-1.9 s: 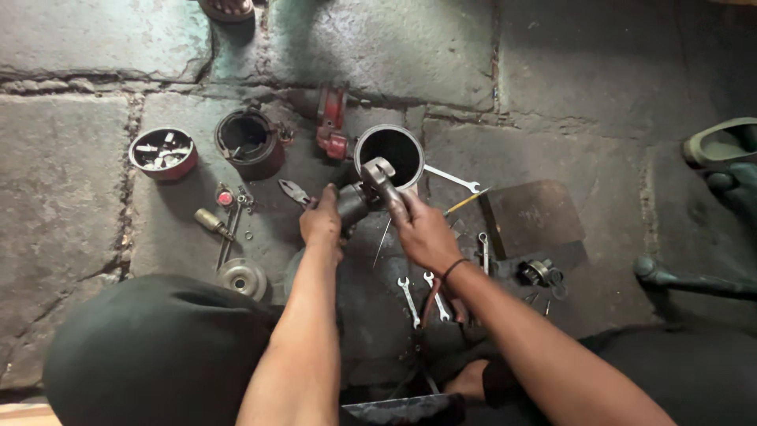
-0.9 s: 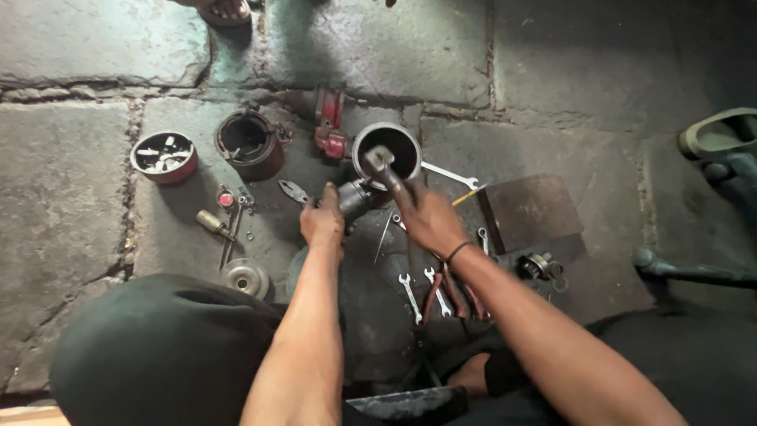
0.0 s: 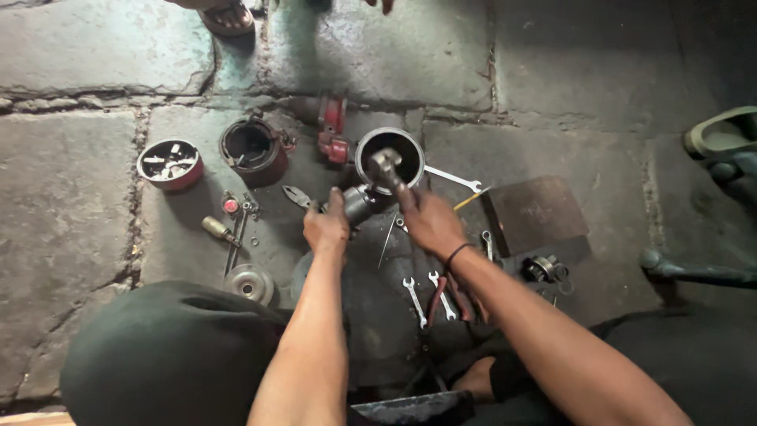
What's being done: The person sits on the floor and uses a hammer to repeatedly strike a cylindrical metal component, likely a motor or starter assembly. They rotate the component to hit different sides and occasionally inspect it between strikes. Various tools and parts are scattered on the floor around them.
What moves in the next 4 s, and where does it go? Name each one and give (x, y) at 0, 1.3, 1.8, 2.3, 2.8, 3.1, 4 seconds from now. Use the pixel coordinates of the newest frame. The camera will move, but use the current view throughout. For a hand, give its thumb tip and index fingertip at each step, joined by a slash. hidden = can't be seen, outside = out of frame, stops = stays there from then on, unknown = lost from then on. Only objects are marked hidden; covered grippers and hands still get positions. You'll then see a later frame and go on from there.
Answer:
steel claw hammer: (400, 189) (409, 186) (406, 186) (395, 195) (406, 189) (409, 196) (413, 177)
left hand: (336, 187)/(316, 201) (334, 183)/(348, 198) (340, 192)/(359, 213) (339, 190)/(355, 211) (340, 191)/(351, 212) (341, 188)/(347, 214) (340, 182)/(341, 211)
right hand: (402, 190)/(405, 196) (413, 189)/(411, 212) (404, 182)/(408, 210) (396, 199)/(407, 203) (404, 196)/(411, 194) stops

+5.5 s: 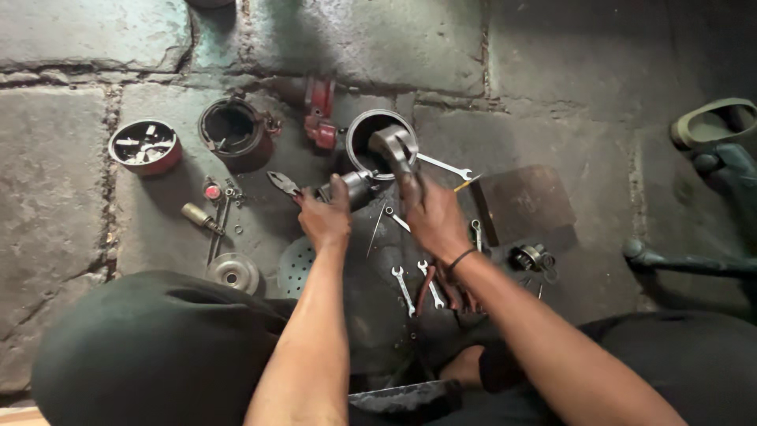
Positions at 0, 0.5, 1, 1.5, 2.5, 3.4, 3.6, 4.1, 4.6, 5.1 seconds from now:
steel claw hammer: (406, 178) (402, 185) (414, 185) (479, 196) (431, 196) (409, 188) stops
left hand: (339, 177)/(310, 189) (339, 179)/(308, 189) (338, 178)/(308, 192) (337, 175)/(344, 193) (327, 176)/(345, 193) (331, 185)/(336, 188) (330, 189)/(337, 193) (335, 176)/(332, 181) (339, 186)/(321, 187) (348, 192)/(336, 194)
right hand: (405, 185)/(409, 194) (404, 188)/(409, 201) (415, 187)/(417, 205) (474, 214)/(482, 228) (429, 213)/(440, 225) (408, 193)/(410, 209) stops

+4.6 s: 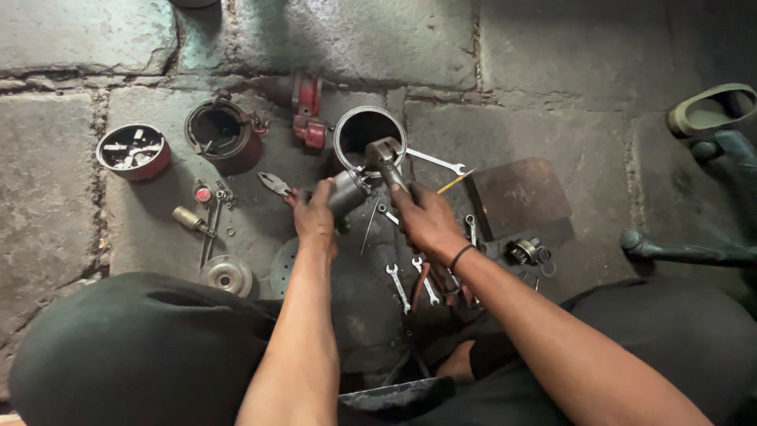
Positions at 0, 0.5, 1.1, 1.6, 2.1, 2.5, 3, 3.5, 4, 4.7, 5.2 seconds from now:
left hand: (330, 180)/(312, 182) (338, 186)/(327, 188) (358, 182)/(329, 188) (356, 183)/(332, 189) (355, 180)/(332, 187) (356, 181)/(331, 186) (354, 182)/(323, 189) (353, 178)/(322, 190) (354, 180)/(318, 188) (360, 185)/(328, 183) (354, 179)/(321, 184)
right hand: (395, 186)/(397, 204) (392, 186)/(399, 202) (393, 187)/(407, 192) (399, 192)/(409, 193) (400, 187)/(410, 191) (399, 189)/(409, 197) (398, 187)/(407, 193) (397, 190)/(404, 194) (398, 187)/(404, 194) (400, 180)/(408, 183) (397, 182)/(403, 192)

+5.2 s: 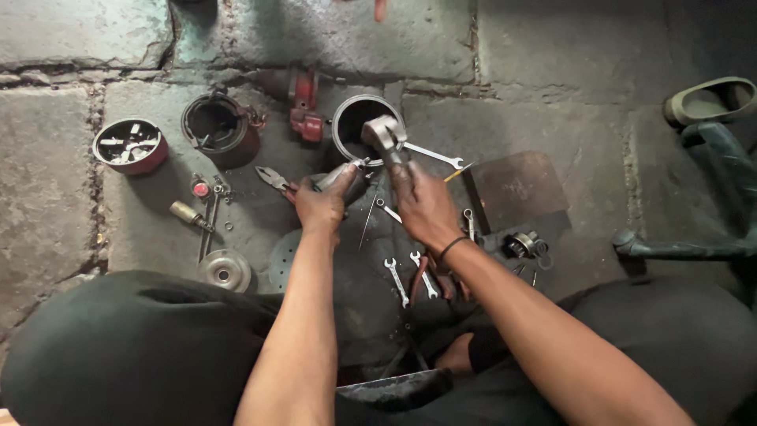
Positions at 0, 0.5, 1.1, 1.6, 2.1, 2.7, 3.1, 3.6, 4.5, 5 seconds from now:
steel claw hammer: (396, 166) (397, 174) (397, 166) (412, 157) (540, 150) (634, 189) (641, 194) (631, 195) (625, 189) (588, 196)
dark metal cylindrical starter solenoid: (342, 182) (344, 184) (344, 181) (346, 198) (395, 184) (509, 175) (509, 181) (460, 165) (430, 158) (421, 157)
left hand: (352, 171)/(320, 177) (357, 168)/(330, 172) (359, 175)/(326, 171) (352, 187)/(322, 191) (407, 176)/(394, 163) (539, 199)/(506, 144) (538, 201)/(505, 147) (461, 119)/(464, 142) (417, 100)/(434, 132) (407, 101)/(426, 134)
right hand: (395, 173)/(401, 183) (398, 175)/(407, 176) (399, 168)/(404, 180) (412, 161)/(413, 178) (499, 167)/(501, 160) (570, 214)/(582, 173) (574, 214)/(578, 178) (590, 212)/(577, 187) (606, 193)/(570, 190) (582, 202)/(560, 181)

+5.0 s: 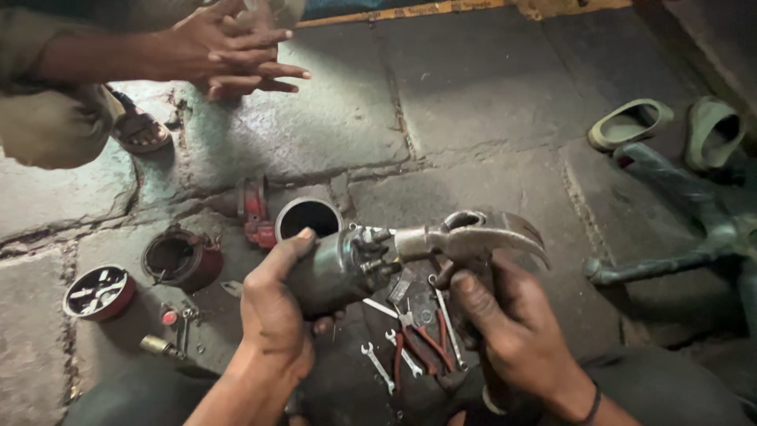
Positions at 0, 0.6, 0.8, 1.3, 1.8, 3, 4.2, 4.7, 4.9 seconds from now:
steel claw hammer: (472, 272) (494, 264) (494, 258) (486, 257) (485, 257) (508, 262) (496, 243) (465, 268) (440, 263)
dark metal cylindrical starter solenoid: (328, 272) (326, 261) (323, 258) (313, 261) (301, 250) (287, 244) (322, 241) (314, 296) (309, 280)
left hand: (301, 234)/(330, 250) (293, 229)/(322, 246) (292, 227)/(319, 242) (278, 229)/(304, 242) (256, 228)/(291, 240) (236, 226)/(291, 241) (293, 252)/(326, 224) (318, 310)/(319, 287) (317, 289)/(316, 275)
right hand: (464, 280)/(449, 263) (484, 254)/(466, 268) (480, 258)/(470, 266) (480, 256)/(458, 266) (481, 255)/(455, 263) (514, 288)/(413, 212) (486, 257)/(411, 214) (439, 277)/(407, 258) (408, 268)/(419, 289)

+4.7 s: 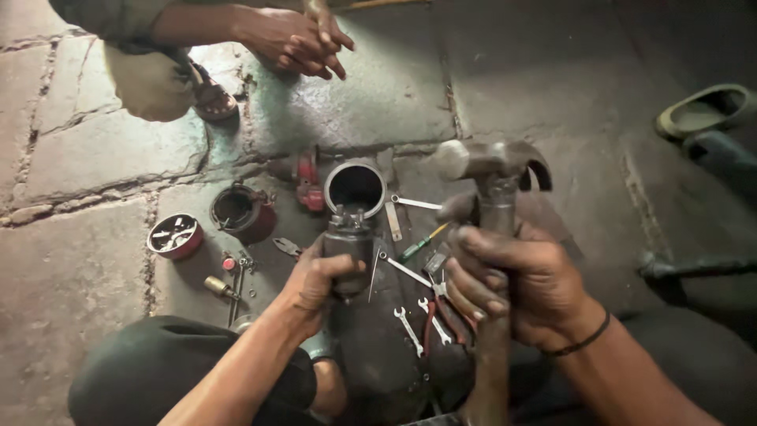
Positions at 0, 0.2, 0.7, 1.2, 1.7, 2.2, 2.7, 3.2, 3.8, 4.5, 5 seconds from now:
steel claw hammer: (497, 225) (472, 224) (469, 238) (462, 239) (453, 240) (451, 242) (447, 243) (411, 251) (385, 229) (380, 225) (389, 214)
left hand: (350, 260)/(353, 242) (351, 244)/(351, 232) (361, 252)/(341, 245) (348, 244)/(357, 253) (315, 233)/(341, 249) (318, 233)/(345, 249) (336, 234)/(348, 242) (348, 232)/(349, 240) (354, 227)/(345, 250) (347, 222)/(353, 242) (353, 223)/(346, 247)
right hand: (471, 229)/(441, 211) (441, 225)/(449, 247) (448, 228)/(450, 246) (442, 232)/(459, 261) (436, 235)/(437, 252) (433, 236)/(432, 251) (433, 245)/(434, 244) (399, 255)/(404, 253) (385, 245)/(390, 220) (382, 239)/(384, 210) (390, 233)/(394, 207)

